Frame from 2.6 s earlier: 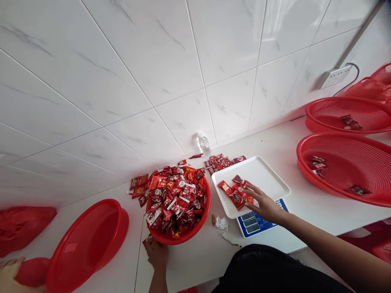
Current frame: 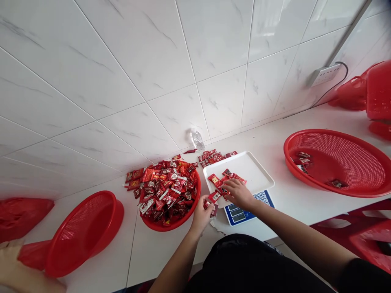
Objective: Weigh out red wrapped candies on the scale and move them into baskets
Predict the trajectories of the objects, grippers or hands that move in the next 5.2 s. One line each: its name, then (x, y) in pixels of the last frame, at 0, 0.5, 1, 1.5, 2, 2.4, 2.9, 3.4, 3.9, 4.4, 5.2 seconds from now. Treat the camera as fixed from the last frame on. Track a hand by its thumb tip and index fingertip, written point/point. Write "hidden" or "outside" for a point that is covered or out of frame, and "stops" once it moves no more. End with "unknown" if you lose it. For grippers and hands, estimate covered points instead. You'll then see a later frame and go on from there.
handful of red wrapped candies: (212, 201) (210, 210) (210, 212) (207, 217) (208, 220) (211, 219) (212, 220) (214, 220) (214, 224) (216, 224) (219, 208)
bunch of red wrapped candies: (231, 181) (231, 181) (231, 181) (231, 184) (231, 183) (232, 186) (231, 187) (229, 187) (226, 184) (232, 174) (221, 201)
left hand: (214, 203)/(210, 196) (209, 207)/(209, 204) (209, 200)/(214, 201) (202, 207)/(205, 210) (203, 209)/(207, 211) (204, 207)/(209, 210) (207, 210)/(210, 209) (210, 209)/(212, 209) (210, 212)/(212, 211) (213, 212)/(213, 211) (220, 197)/(220, 197)
right hand: (225, 194)/(221, 187) (218, 203)/(216, 202) (213, 212)/(210, 203) (235, 182)/(233, 175) (214, 188)/(215, 177) (227, 193)/(226, 178) (240, 187)/(236, 178) (232, 195)/(230, 181) (222, 193)/(220, 182) (228, 174)/(229, 172) (219, 210)/(217, 193)

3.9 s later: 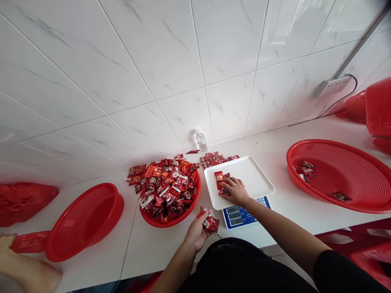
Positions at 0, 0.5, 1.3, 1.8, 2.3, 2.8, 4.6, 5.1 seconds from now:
handful of red wrapped candies: (211, 224) (212, 224) (217, 209) (211, 206) (204, 216) (203, 220) (213, 210) (216, 208)
bunch of red wrapped candies: (226, 186) (232, 177) (220, 202) hidden hidden hidden hidden hidden
red candy with gold label: (219, 177) (219, 177) (219, 177) (219, 177) (219, 177) (212, 182) (314, 176) (309, 181)
left hand: (208, 212)/(210, 212) (211, 212)/(211, 211) (219, 198)/(219, 199) (208, 196)/(215, 201) (201, 205)/(207, 210) (200, 209)/(206, 213) (213, 198)/(214, 197) (215, 196)/(216, 194)
right hand: (221, 195)/(220, 184) (229, 176)/(229, 174) (217, 210)/(216, 194) (229, 192)/(226, 190) (233, 188)/(231, 187) (214, 186)/(211, 179) (326, 168)/(318, 168) (278, 177)/(279, 174)

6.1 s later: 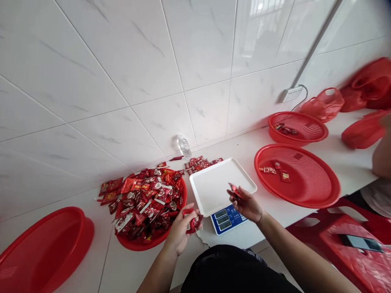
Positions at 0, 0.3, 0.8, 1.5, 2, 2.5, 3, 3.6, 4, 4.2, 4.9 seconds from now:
handful of red wrapped candies: (193, 221) (191, 230) (213, 218) hidden hidden hidden hidden hidden hidden hidden hidden
red candy with white label: hidden hidden (210, 217) (215, 183) stops
dark red wrapped candy: hidden hidden hidden (221, 197) (216, 205) (217, 204) (218, 202) (219, 202) (220, 201) (222, 200) (224, 202)
few dark red candies: hidden hidden hidden hidden hidden hidden (169, 217) (157, 211) (208, 197) (213, 201) (213, 200)
left hand: (196, 213)/(193, 205) (192, 222)/(190, 216) (210, 206)/(211, 202) (181, 214)/(178, 203) (180, 216)/(176, 207) (180, 218)/(178, 206) (169, 221)/(173, 212) (162, 210)/(161, 206) (207, 207)/(211, 201) (208, 211)/(211, 204) (156, 228)/(157, 215)
right hand: (239, 187)/(232, 185) (282, 173)/(288, 169) (221, 214)/(216, 200) (225, 196)/(227, 185) (220, 202)/(218, 197) (223, 202)/(219, 199) (223, 205)/(218, 203) (225, 212)/(219, 209) (226, 209)/(222, 205) (225, 210)/(219, 201) (228, 202)/(224, 198)

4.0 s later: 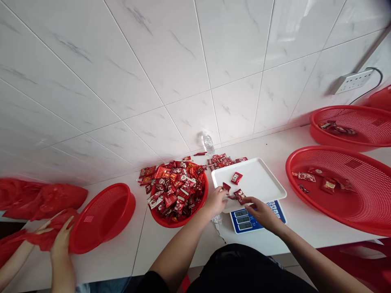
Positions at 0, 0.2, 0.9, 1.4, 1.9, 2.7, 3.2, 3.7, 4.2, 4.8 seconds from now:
dark red wrapped candy: (240, 196) (242, 196) (244, 198) (245, 197) (245, 197) (245, 195) (246, 194) stops
few red wrapped candies: hidden hidden hidden hidden hidden (194, 203) (223, 188) (222, 195) (214, 212) (228, 220)
left hand: (226, 200)/(230, 195) (227, 204)/(230, 198) (180, 209)/(181, 199) (181, 207)/(185, 205) (195, 205)/(197, 200) (193, 205)/(198, 207) (224, 190)/(225, 181) (226, 192)/(225, 184) (217, 209)/(217, 202) (233, 223)/(229, 208)
right hand: (246, 205)/(242, 201) (245, 206)/(239, 197) (248, 199)/(245, 195) (252, 205)/(247, 200) (251, 205)/(246, 199) (248, 203)/(243, 198) (255, 201)/(249, 197) (242, 193)/(238, 188) (234, 191)/(233, 182) (230, 230)/(222, 216)

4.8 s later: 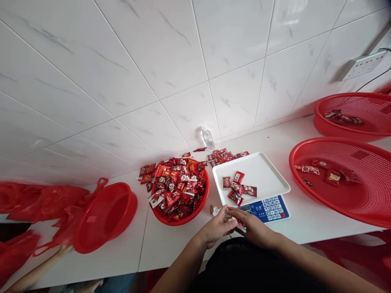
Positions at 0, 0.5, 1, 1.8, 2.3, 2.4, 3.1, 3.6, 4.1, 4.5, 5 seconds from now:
few dark red candies: (236, 193) (236, 193) (236, 193) (236, 193) (236, 193) (236, 193) (236, 193) (226, 187) (214, 194) (192, 207) (141, 216)
few red wrapped candies: (231, 218) (248, 212) (253, 212) (252, 215) (255, 217) (254, 216) (235, 211) (217, 213) hidden hidden hidden
small red wrapped candy: hidden hidden (200, 203) (218, 196) (227, 196) (228, 191) (228, 191) hidden hidden hidden hidden
left hand: (236, 222)/(231, 206) (201, 201)/(200, 197) (204, 205)/(203, 201) (217, 196)/(216, 196) (226, 199)/(229, 193) (226, 195)/(230, 189) (230, 200)/(234, 204) (212, 201)/(216, 202) (206, 186)/(222, 190) (187, 198)/(202, 197) (123, 218)/(143, 204)
right hand: (233, 228)/(225, 214) (242, 216)/(236, 209) (247, 216)/(241, 210) (246, 219)/(241, 213) (248, 220)/(243, 214) (247, 221)/(243, 215) (238, 215)/(236, 212) (226, 190)/(222, 184) (215, 196)/(213, 193) (190, 229)/(188, 218) (205, 225)/(202, 216)

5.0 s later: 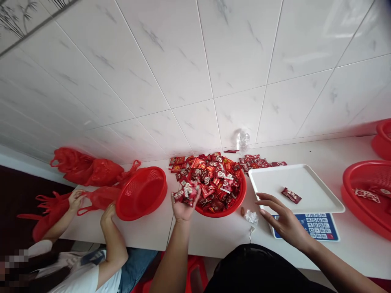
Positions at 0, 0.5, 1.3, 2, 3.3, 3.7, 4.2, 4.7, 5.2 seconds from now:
dark red wrapped candy: (291, 195) (291, 195) (284, 191) (285, 195) (289, 189) stops
few dark red candies: (187, 193) (149, 190) stops
left hand: (174, 191)/(188, 183) (147, 184)/(155, 179) (243, 199)/(238, 196) (244, 190)/(239, 178) (267, 183)/(262, 179) (246, 185)/(248, 182) (226, 191)/(227, 186) (241, 186)/(239, 184) (232, 189)/(236, 185)
right hand: (262, 212)/(255, 205) (274, 217)/(268, 209) (285, 200)/(281, 192) (287, 202)/(285, 192) (278, 201)/(275, 187) (275, 202)/(270, 190) (279, 201)/(276, 192) (278, 211)/(274, 203) (281, 221)/(276, 213)

